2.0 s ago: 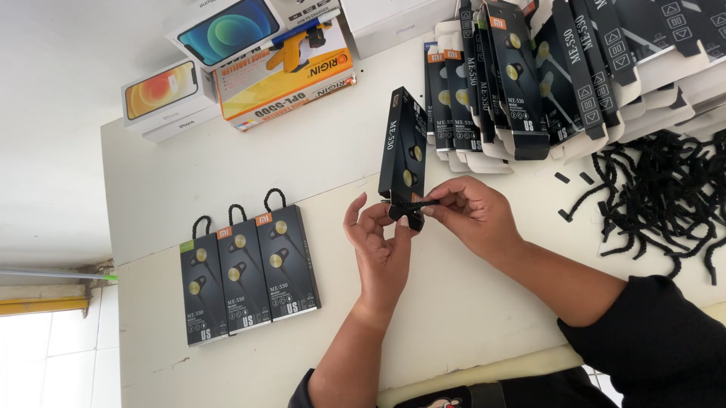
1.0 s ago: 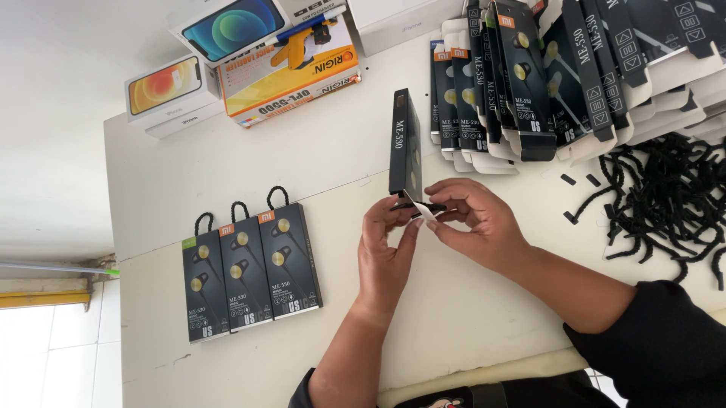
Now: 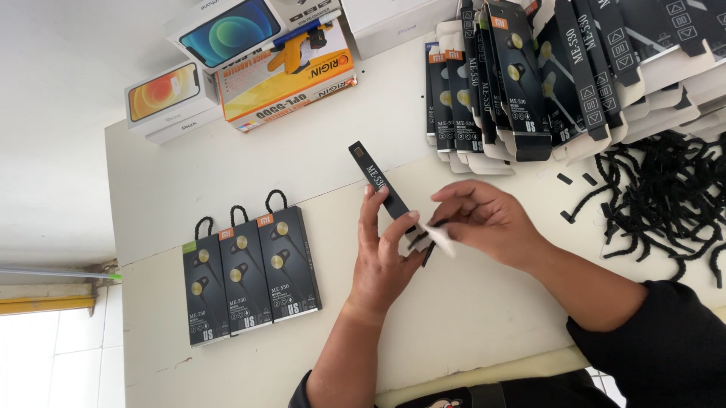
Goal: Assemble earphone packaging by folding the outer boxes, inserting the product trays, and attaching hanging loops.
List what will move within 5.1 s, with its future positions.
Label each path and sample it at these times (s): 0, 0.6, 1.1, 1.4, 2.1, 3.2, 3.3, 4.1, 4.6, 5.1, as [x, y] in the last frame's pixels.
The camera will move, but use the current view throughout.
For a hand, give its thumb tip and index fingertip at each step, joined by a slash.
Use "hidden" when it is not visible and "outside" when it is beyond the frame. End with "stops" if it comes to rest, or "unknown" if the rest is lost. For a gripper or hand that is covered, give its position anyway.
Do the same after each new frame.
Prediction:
black earphone box with orange logo: [383, 190] [393, 196] [368, 202] [383, 213] [438, 223] [449, 249] [456, 251] [444, 261] [434, 250] [430, 218]
black braided cord loop: [434, 221] [448, 221] [439, 211] [449, 222] [456, 176] [453, 210] [458, 209] [444, 231] [442, 232] [489, 186]
left hand: [431, 235]/[412, 212] [440, 243]/[422, 222] [424, 233]/[407, 211] [435, 238]/[415, 215] [437, 245]/[426, 233] [443, 250]/[433, 226] [445, 249]/[439, 228] [415, 280]/[411, 267] [433, 318]/[411, 265] [419, 264]/[323, 209]
right hand: [447, 233]/[438, 196] [453, 214]/[455, 211] [442, 235]/[437, 196] [452, 206]/[440, 208] [471, 222]/[496, 186] [477, 283]/[471, 232] [467, 276]/[474, 233] [463, 266]/[463, 249] [453, 264]/[452, 250] [471, 214]/[485, 199]

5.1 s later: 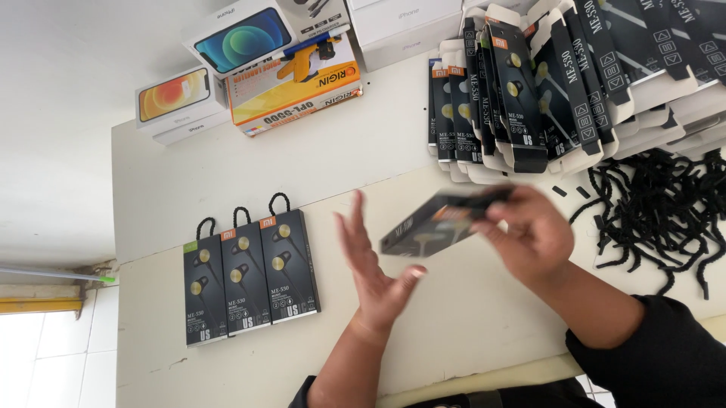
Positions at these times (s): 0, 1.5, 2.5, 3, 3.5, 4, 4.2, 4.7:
black earphone box with orange logo: [437, 224] [473, 214] [380, 227] [315, 258] [298, 262] [292, 268] [297, 264] [296, 244]
black braided cord loop: [495, 195] [506, 132] [377, 160] [305, 199] [291, 202] [287, 204] [290, 201] [289, 179]
black earphone box with green logo and loop: [205, 290] [205, 290] [205, 290] [205, 290] [165, 305] [151, 296] stops
black earphone box with orange logo and loop: [246, 279] [246, 279] [246, 279] [246, 279] [214, 283] [206, 282] [209, 280] [206, 266]
black earphone box with orange logo and loop: [289, 266] [289, 266] [289, 266] [289, 266] [256, 271] [249, 270] [254, 267] [251, 254]
left hand: [428, 267]/[336, 211] [473, 286]/[478, 256] [391, 291]/[413, 272] [343, 311]/[349, 290] [325, 296]/[323, 296] [271, 292]/[216, 282] [268, 287]/[233, 280] [313, 278]/[265, 256]
right hand: [477, 222]/[491, 207] [505, 157]/[512, 132] [401, 191]/[395, 167] [331, 220]/[317, 195] [319, 228]/[305, 206] [315, 257]/[306, 225] [315, 294]/[307, 266] [332, 271]/[317, 239]

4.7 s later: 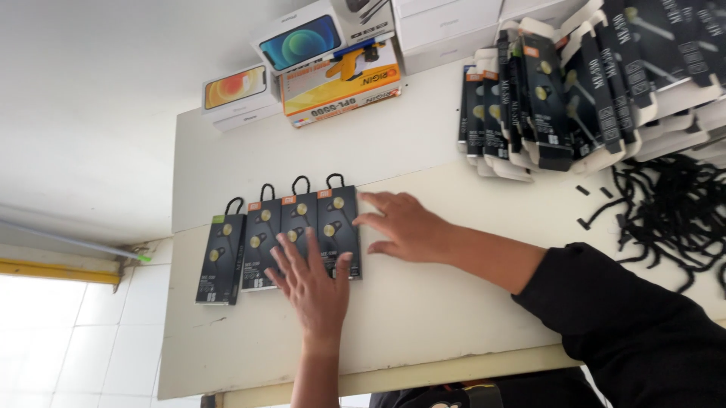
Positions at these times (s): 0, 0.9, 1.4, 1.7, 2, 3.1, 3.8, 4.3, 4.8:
unfolded black earphone box with green logo: hidden [582, 73] [492, 117] [435, 142] [429, 145] [426, 145] [425, 147] [420, 148] [455, 153]
left hand: [351, 255]/[309, 232] [584, 128]/[558, 91] [464, 194]/[467, 146] [412, 184]/[400, 154] [433, 194]/[400, 154] [435, 196]/[400, 155] [437, 198]/[399, 157] [414, 191]/[380, 161] [425, 193]/[418, 171]
right hand: [367, 251]/[356, 221] [604, 137]/[603, 110] [523, 131]/[538, 86] [457, 157]/[468, 115] [450, 161]/[458, 125] [445, 163]/[454, 128] [446, 163]/[453, 130] [446, 165]/[452, 132] [463, 143]/[465, 129]

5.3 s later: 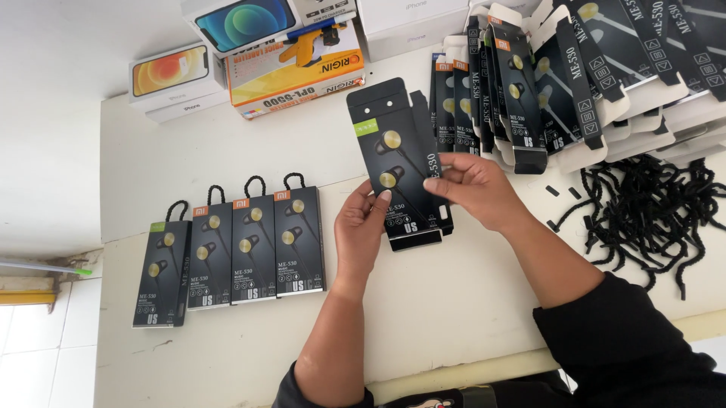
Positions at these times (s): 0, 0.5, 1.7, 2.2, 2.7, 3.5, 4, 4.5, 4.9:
unfolded black earphone box with green logo: [398, 165] [383, 161] [428, 187] [417, 167] [414, 161] [402, 166] [418, 167] [421, 218] [431, 203]
left hand: [383, 196]/[379, 179] [386, 199]/[381, 173] [402, 207]/[392, 186] [377, 197]/[371, 175] [380, 199]/[373, 178] [423, 220]/[391, 176] [411, 216]/[399, 181] [397, 203]/[393, 183] [421, 230]/[418, 194]
right hand: [425, 183]/[424, 159] [422, 196]/[419, 173] [461, 173]/[463, 152] [447, 193]/[443, 168] [452, 186]/[453, 161] [423, 210]/[426, 178] [436, 186]/[435, 173] [426, 202]/[424, 181] [440, 181]/[444, 178]

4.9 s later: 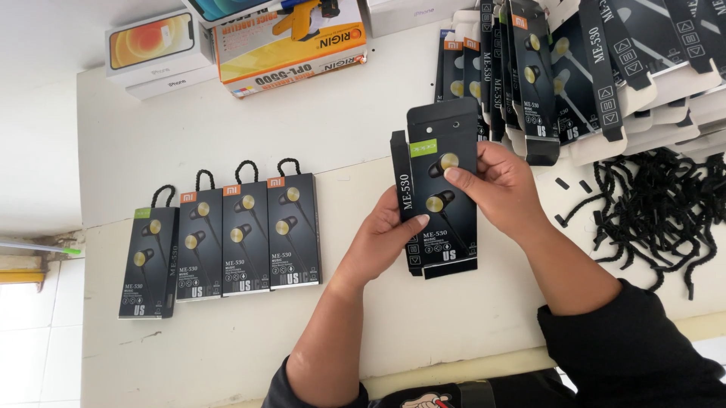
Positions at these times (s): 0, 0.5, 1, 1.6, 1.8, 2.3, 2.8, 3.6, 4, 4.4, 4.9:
unfolded black earphone box with green logo: [438, 190] [451, 193] [405, 157] [384, 156] [387, 163] [376, 167] [369, 142] [392, 147] [395, 175] [378, 159] [415, 173]
left hand: [426, 218]/[424, 180] [427, 226]/[425, 186] [394, 196]/[384, 163] [373, 186]/[357, 155] [368, 183]/[352, 156] [348, 174]/[344, 155] [384, 183]/[356, 154] [407, 199]/[385, 177] [369, 183]/[364, 166] [326, 181]/[333, 172] [346, 178]/[325, 150]
right hand: [449, 167]/[453, 163] [451, 166]/[457, 157] [429, 206]/[425, 187] [432, 229]/[425, 216] [432, 227]/[427, 220] [430, 231]/[423, 214] [430, 220]/[425, 173] [432, 182]/[420, 174] [446, 185]/[430, 179] [463, 153]/[456, 126] [474, 165]/[484, 141]

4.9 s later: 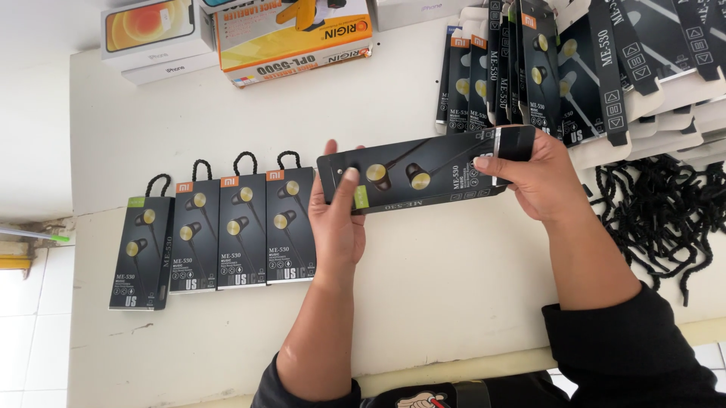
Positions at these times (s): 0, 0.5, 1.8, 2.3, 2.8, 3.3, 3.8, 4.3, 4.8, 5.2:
unfolded black earphone box with green logo: [422, 170] [430, 170] [445, 150] [443, 150] [429, 148] [422, 148] [410, 150] [409, 149] [420, 134] [419, 149]
left hand: [353, 173]/[332, 144] [364, 174]/[351, 153] [393, 182]/[345, 143] [386, 180]/[354, 150] [368, 179]/[336, 150] [361, 183]/[326, 153] [348, 185]/[312, 156] [347, 187]/[306, 158] [381, 169]/[364, 152] [376, 172]/[358, 161]
right hand: [481, 165]/[491, 141] [487, 161]/[497, 140] [498, 153]/[514, 119] [497, 150]/[514, 127] [483, 143]/[502, 122] [478, 144]/[495, 124] [467, 146]/[484, 128] [468, 144]/[486, 123] [479, 133]/[498, 118] [469, 176]/[485, 136]

